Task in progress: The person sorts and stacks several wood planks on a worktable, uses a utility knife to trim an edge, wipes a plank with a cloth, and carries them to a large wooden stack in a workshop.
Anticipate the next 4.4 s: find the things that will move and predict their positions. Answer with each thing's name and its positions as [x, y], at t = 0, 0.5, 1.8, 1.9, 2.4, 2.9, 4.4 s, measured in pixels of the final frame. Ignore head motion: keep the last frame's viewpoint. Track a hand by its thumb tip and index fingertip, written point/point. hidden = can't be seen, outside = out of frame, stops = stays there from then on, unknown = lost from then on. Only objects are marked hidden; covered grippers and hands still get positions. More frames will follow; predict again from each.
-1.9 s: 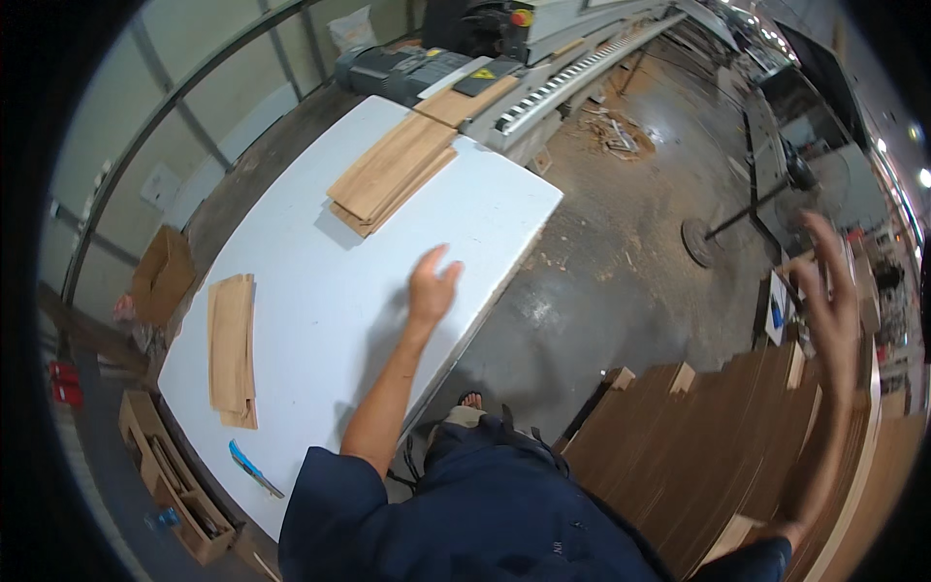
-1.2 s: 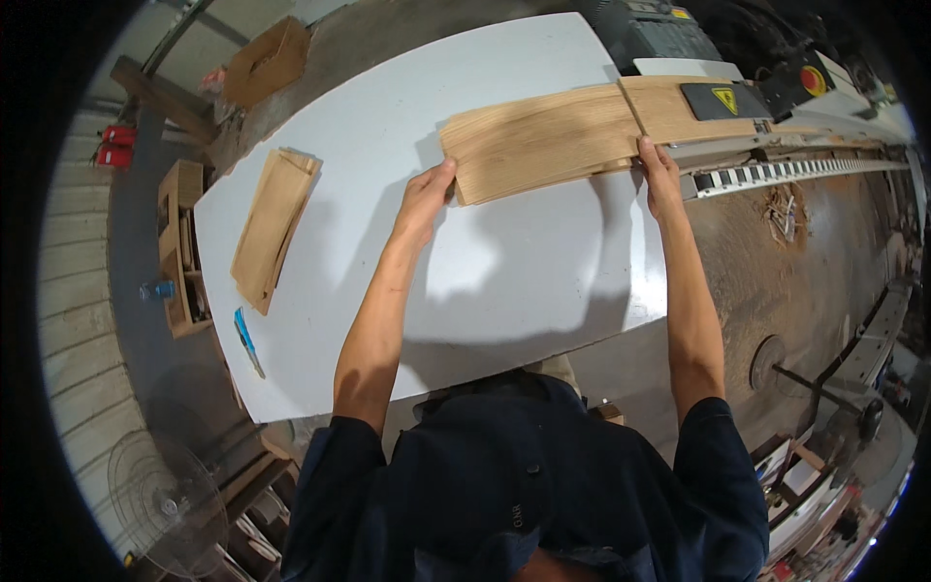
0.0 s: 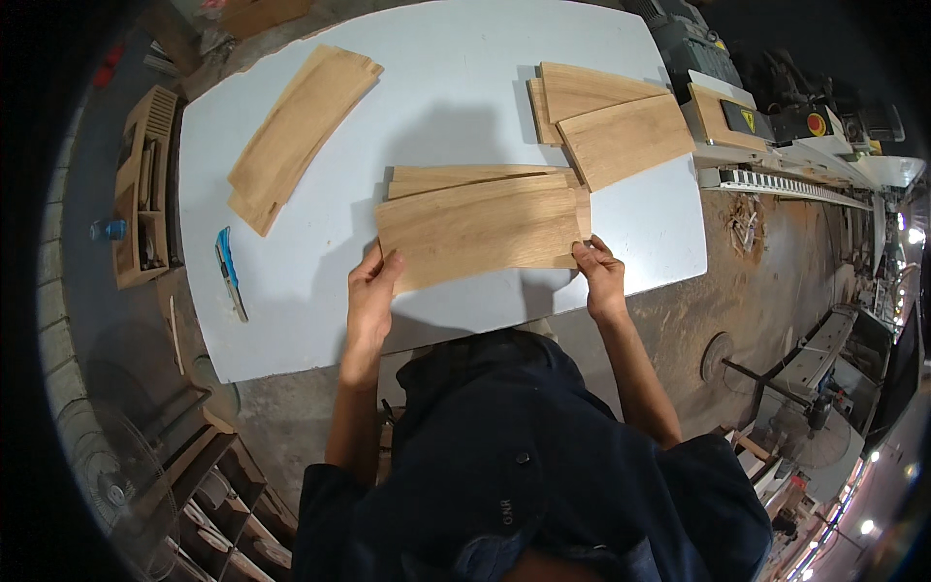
blue utility knife: [230, 272] [230, 272] [230, 272] [230, 272] [230, 272] [230, 272] [245, 247]
stack of light wood planks: [483, 228] [522, 212] [531, 205] [535, 209] [553, 197] [498, 250] [387, 313]
left hand: [400, 254]/[394, 232] [473, 268]/[469, 242] [454, 254]/[449, 231] [456, 269]/[457, 240] [422, 242]/[420, 240] [363, 333]/[361, 330] [228, 248]/[239, 255]
right hand: [576, 249]/[572, 249] [637, 261]/[625, 258] [649, 248]/[639, 247] [653, 247]/[644, 247] [651, 248]/[640, 247] [632, 226]/[634, 220] [408, 352]/[363, 303]

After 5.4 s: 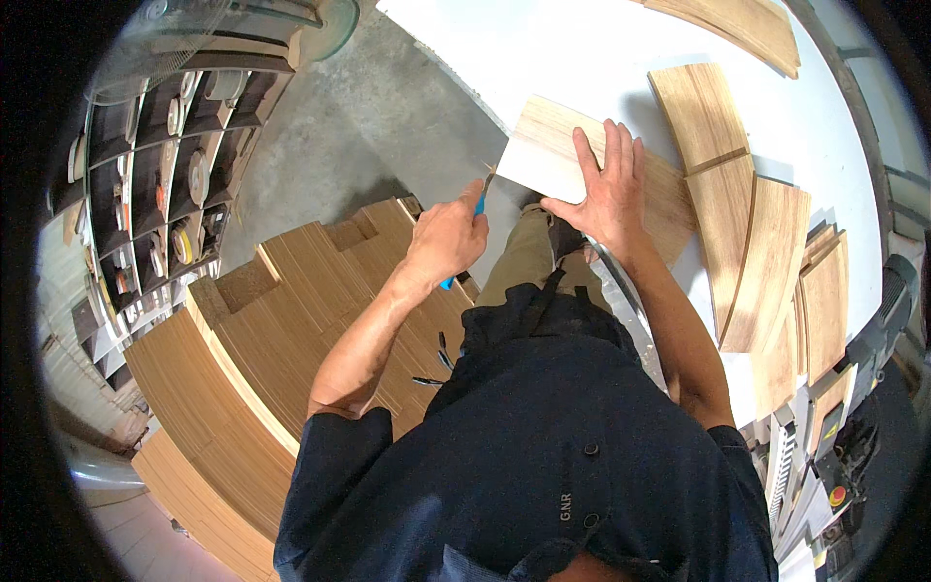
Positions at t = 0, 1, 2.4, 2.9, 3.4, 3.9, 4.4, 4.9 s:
blue utility knife: [474, 215] [554, 28] stops
stack of light wood planks: [589, 175] [821, 245] [674, 199] [764, 334] [813, 432] [813, 432] [769, 359] [784, 382]
light wood plank: [777, 364] [777, 364] [777, 364] [777, 364] [768, 353] [772, 398] [707, 283] [734, 288]
left hand: [477, 219]/[474, 183] [637, 88]/[629, 45] [537, 131]/[497, 134] [660, 192]/[634, 165] [754, 323]/[774, 297] [764, 364]/[791, 331] [688, 199]/[683, 146] [716, 221]/[740, 166]
right hand: [553, 202]/[581, 131] [743, 324]/[767, 346] [672, 220]/[678, 229] [699, 317]/[698, 319] [765, 394]/[755, 400] [736, 441]/[731, 442] [717, 346]/[711, 348] [715, 346]/[726, 347]

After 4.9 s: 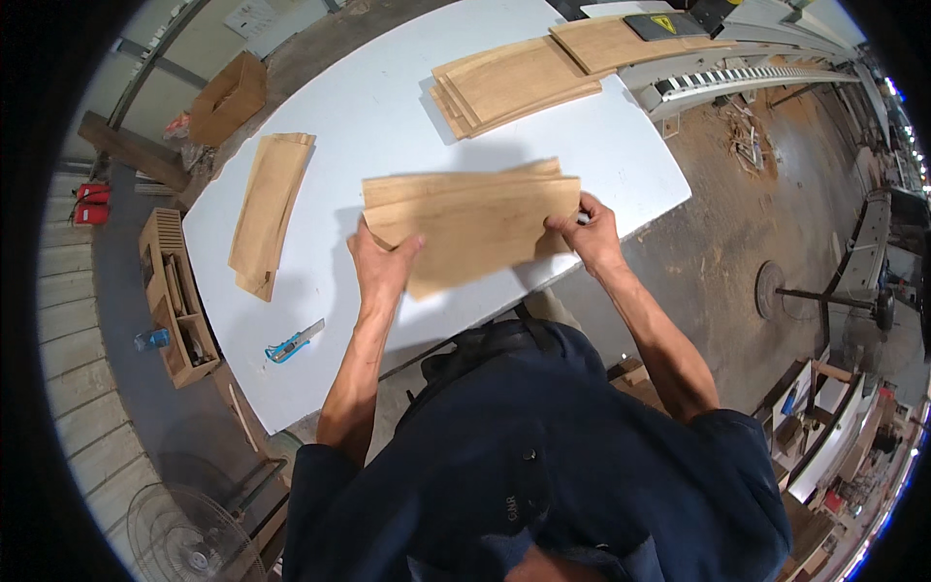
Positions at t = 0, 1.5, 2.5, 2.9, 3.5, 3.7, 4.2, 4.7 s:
stack of light wood planks: [473, 226] [502, 194] outside hidden outside stops
left hand: [418, 241]/[376, 215] [396, 241]/[389, 217] [866, 488]/[873, 475] unknown
right hand: [549, 221]/[557, 202] [551, 227]/[559, 180] unknown

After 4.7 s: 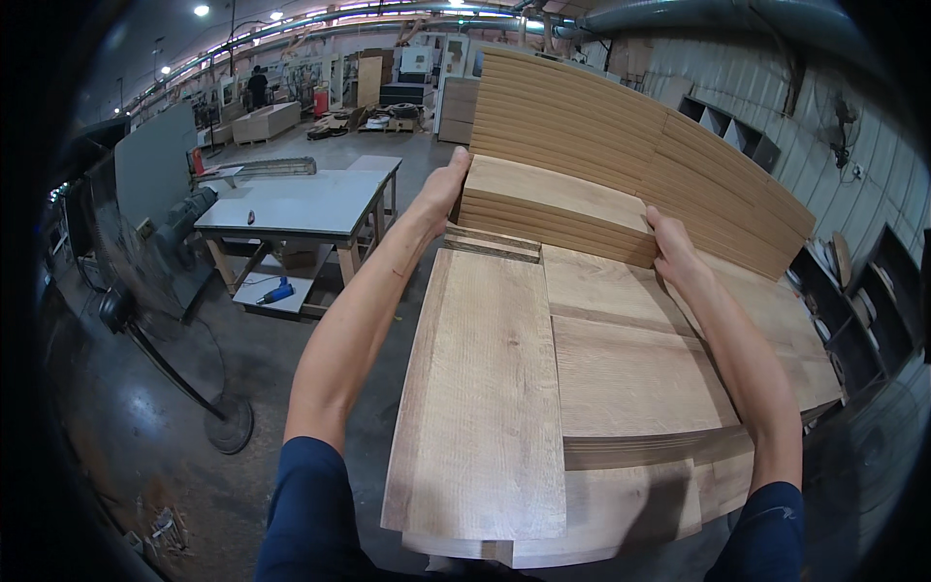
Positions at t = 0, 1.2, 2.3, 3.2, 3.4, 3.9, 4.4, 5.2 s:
stack of light wood planks: [557, 208] [551, 204] [511, 191] stops
left hand: [462, 149]/[483, 171] [459, 150]/[493, 168] [500, 7]/[529, 6] [511, 49]/[516, 28] [496, 43]/[494, 15] [472, 62]/[489, 21] [455, 36]/[463, 9] [487, 76]/[499, 38]
right hand: [646, 205]/[635, 214] [653, 212]/[645, 220] [796, 432]/[796, 432] outside unknown

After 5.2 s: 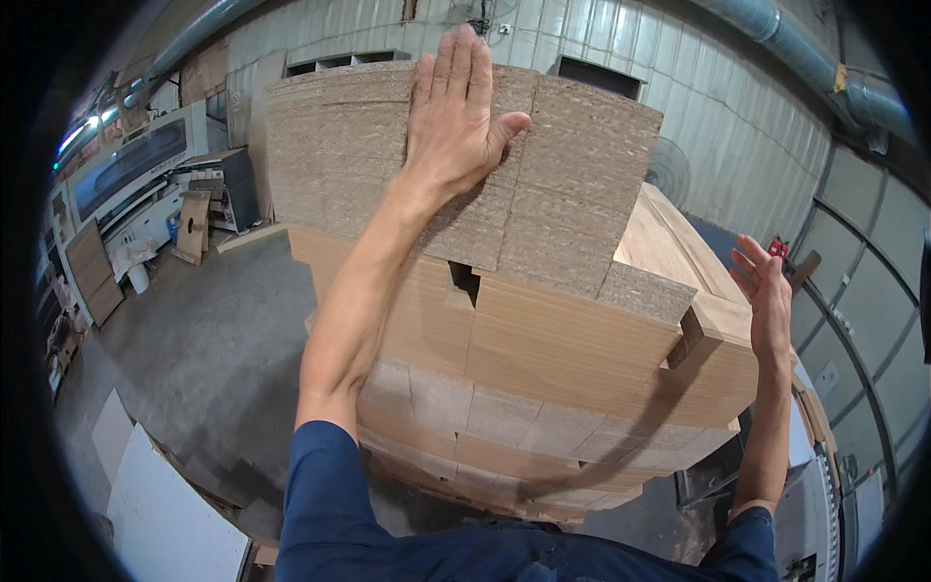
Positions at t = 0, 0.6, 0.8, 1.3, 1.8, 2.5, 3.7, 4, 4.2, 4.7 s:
stack of light wood planks: [652, 265] [652, 265] [652, 265] [652, 265] [652, 265] [652, 265] [627, 253] [611, 255] [607, 257] [603, 254]
left hand: [531, 132]/[486, 45] [428, 79]/[371, 35] [426, 78]/[373, 37] [365, 79]/[316, 55] [595, 300]/[537, 237] [699, 314]/[640, 277] [663, 315]/[647, 304] [651, 317]/[639, 319] [643, 325]/[631, 327] [646, 301]/[618, 322]
right hand: [779, 257]/[745, 241] [803, 287]/[772, 270] [805, 293]/[774, 278] [800, 303]/[775, 291] [699, 231]/[685, 240] [679, 221]/[652, 236] [639, 241]/[628, 204] [621, 241]/[608, 198] [621, 245]/[608, 201] [623, 226]/[602, 232]

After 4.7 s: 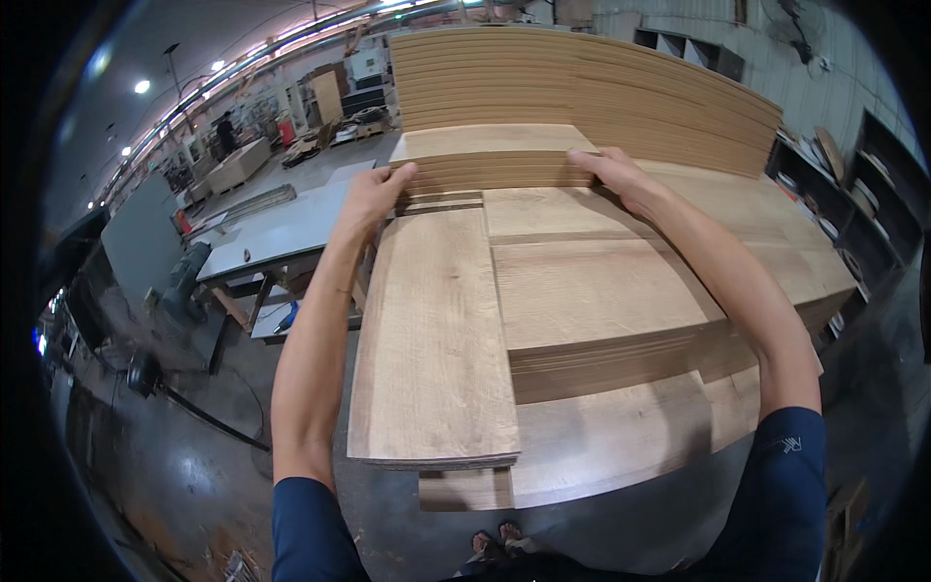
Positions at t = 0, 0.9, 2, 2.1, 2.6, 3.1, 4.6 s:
left hand: [417, 169]/[416, 182] [383, 140]/[423, 146] [419, 537]/[422, 533] outside unknown
right hand: [574, 159]/[577, 169] [594, 146]/[581, 163] unknown

